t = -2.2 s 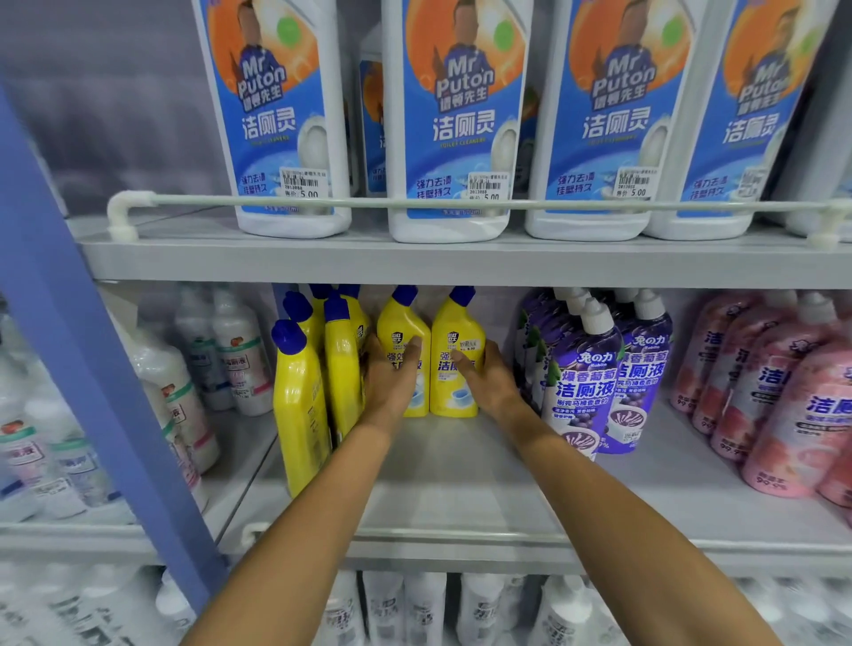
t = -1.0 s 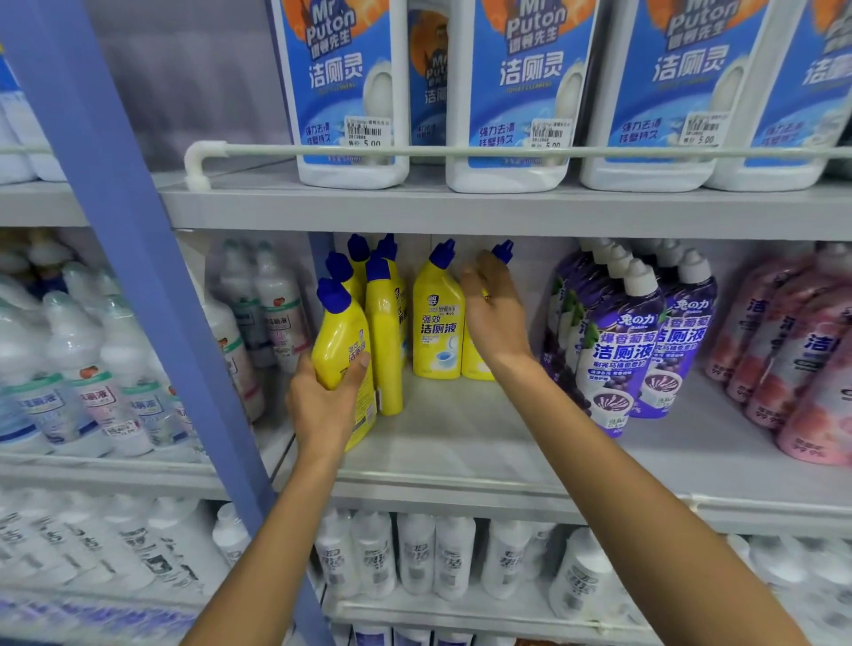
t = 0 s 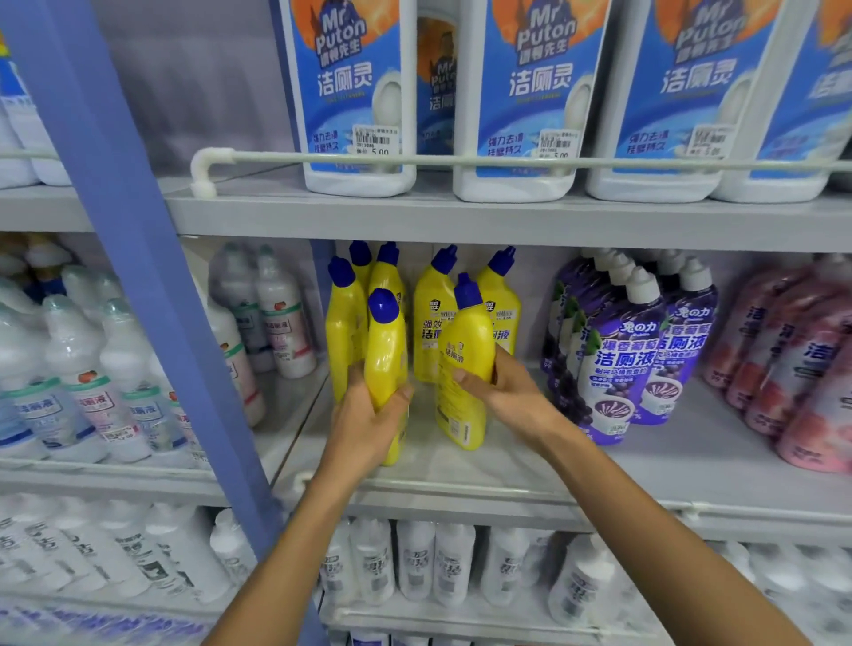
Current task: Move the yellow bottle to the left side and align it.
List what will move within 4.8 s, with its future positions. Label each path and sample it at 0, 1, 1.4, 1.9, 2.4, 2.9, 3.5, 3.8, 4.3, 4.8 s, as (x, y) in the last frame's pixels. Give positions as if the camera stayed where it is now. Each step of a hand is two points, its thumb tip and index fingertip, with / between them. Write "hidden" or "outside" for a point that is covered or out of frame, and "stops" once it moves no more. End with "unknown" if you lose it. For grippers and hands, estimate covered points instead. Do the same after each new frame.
yellow bottle with blue cap: (386, 373) (432, 356) (447, 339) (451, 328) (456, 315) stops
yellow bottle with blue cap: (466, 365) (507, 361) (512, 339) (508, 328) (506, 331) (498, 310) stops
yellow bottle with blue cap: (345, 330) (345, 330) (345, 330) (345, 330) (380, 318) (334, 340) (294, 346) (295, 350) (345, 370) (439, 372)
yellow bottle with blue cap: (387, 281) (387, 281) (387, 281) (387, 281) (387, 281) (387, 281) (380, 309) (375, 322) (444, 382) (491, 376)
left hand: (408, 385)/(387, 365) (449, 387)/(418, 361) (462, 362)/(427, 352) (460, 352)/(427, 343) (358, 308)/(335, 290) (344, 343)/(325, 340) (316, 351)/(289, 356) (319, 355)/(290, 355) (361, 376)/(345, 364) (458, 379)/(411, 338)
right hand: (454, 372)/(458, 346) (494, 381)/(517, 345) (484, 353)/(518, 348) (482, 345)/(506, 329) (487, 348)/(506, 332) (487, 326)/(536, 297) (359, 290)/(399, 274) (363, 303)/(387, 292) (434, 371)/(440, 342) (468, 396)/(501, 325)

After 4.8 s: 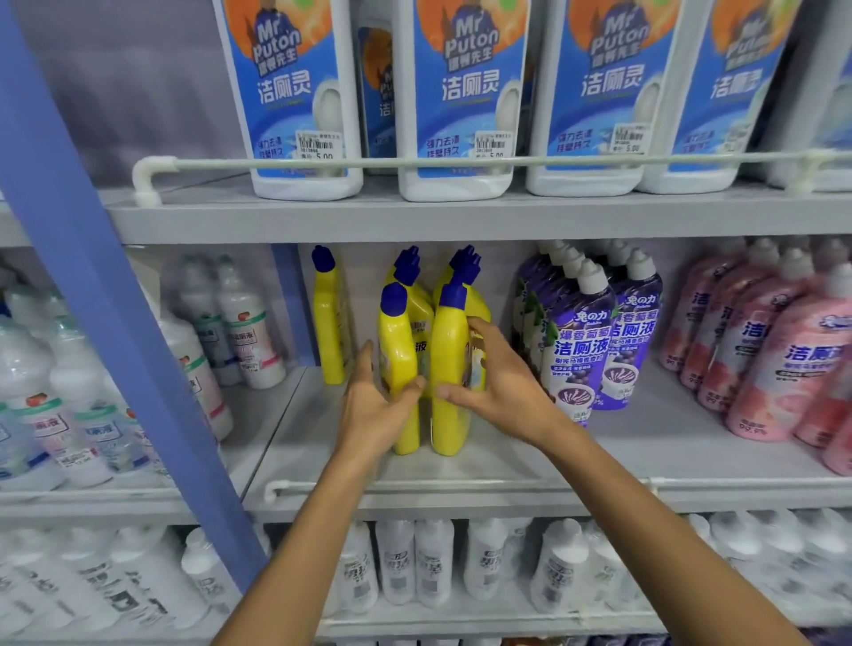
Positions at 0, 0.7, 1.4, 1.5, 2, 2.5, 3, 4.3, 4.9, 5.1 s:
yellow bottle with blue cap: (398, 368) (401, 347) (412, 350) (413, 348) (414, 349) (411, 341) (406, 341) (404, 328) stops
yellow bottle with blue cap: (450, 369) (470, 352) (465, 348) (464, 346) (465, 350) (455, 348) (455, 349) (449, 345) stops
yellow bottle with blue cap: (329, 317) (329, 317) (329, 317) (329, 317) (329, 317) (329, 317) (329, 317) (331, 318) (344, 359) (363, 365)
left hand: (424, 377)/(377, 340) (441, 349)/(375, 353) (427, 377)/(394, 363) (425, 374)/(389, 361) (366, 299)/(403, 312) (361, 298)/(403, 309) (415, 390)/(392, 342) (348, 313)/(331, 306) (376, 359)/(330, 346) (392, 404)/(357, 352)
right hand: (434, 392)/(463, 322) (451, 356)/(495, 310) (456, 380)/(482, 334) (455, 378)/(480, 332) (498, 306)/(473, 319) (492, 310)/(455, 321) (442, 361)/(456, 331) (433, 381)/(452, 337) stops

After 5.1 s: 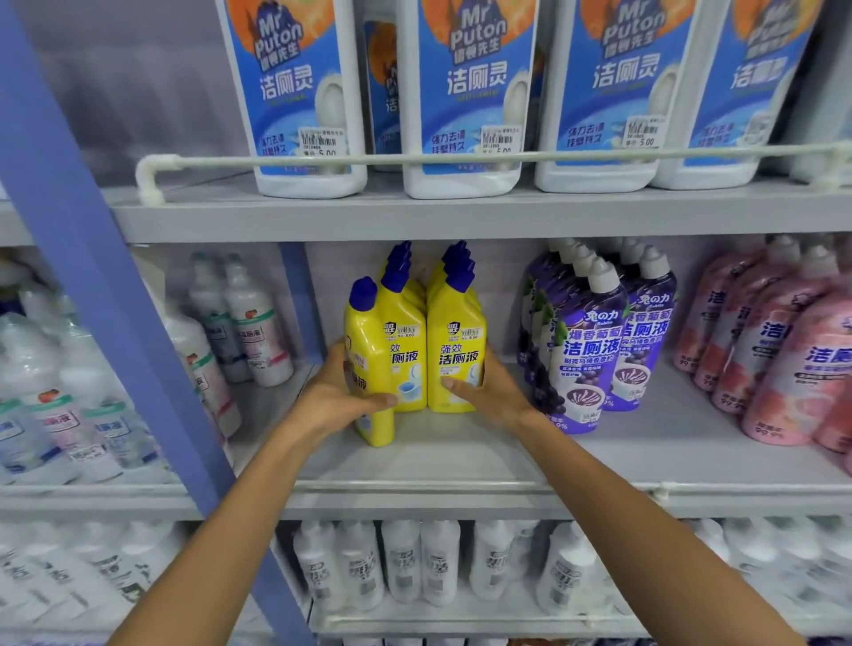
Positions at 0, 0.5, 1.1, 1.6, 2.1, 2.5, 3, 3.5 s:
yellow bottle with blue cap: (402, 344) (402, 344) (422, 303) (376, 299) (361, 323) (361, 309) (391, 308) (391, 308)
yellow bottle with blue cap: (455, 342) (457, 342) (457, 345) (452, 345) (442, 342) (439, 336) stops
yellow bottle with blue cap: (369, 364) (394, 358) (399, 361) (398, 362) (399, 358) (399, 352) (373, 352) (374, 351)
left hand: (397, 403)/(364, 350) (444, 378)/(373, 355) (368, 324)/(371, 322) (360, 297)/(398, 304) (344, 292)/(382, 299) (432, 380)/(363, 332) (407, 376)/(361, 350) (397, 371)/(373, 341)
right hand: (441, 385)/(461, 341) (437, 381)/(459, 340) (490, 310)/(449, 324) (482, 313)/(445, 325) (467, 304)/(435, 320) (437, 322)/(437, 312) (436, 324)/(434, 315) (431, 340)/(442, 322)

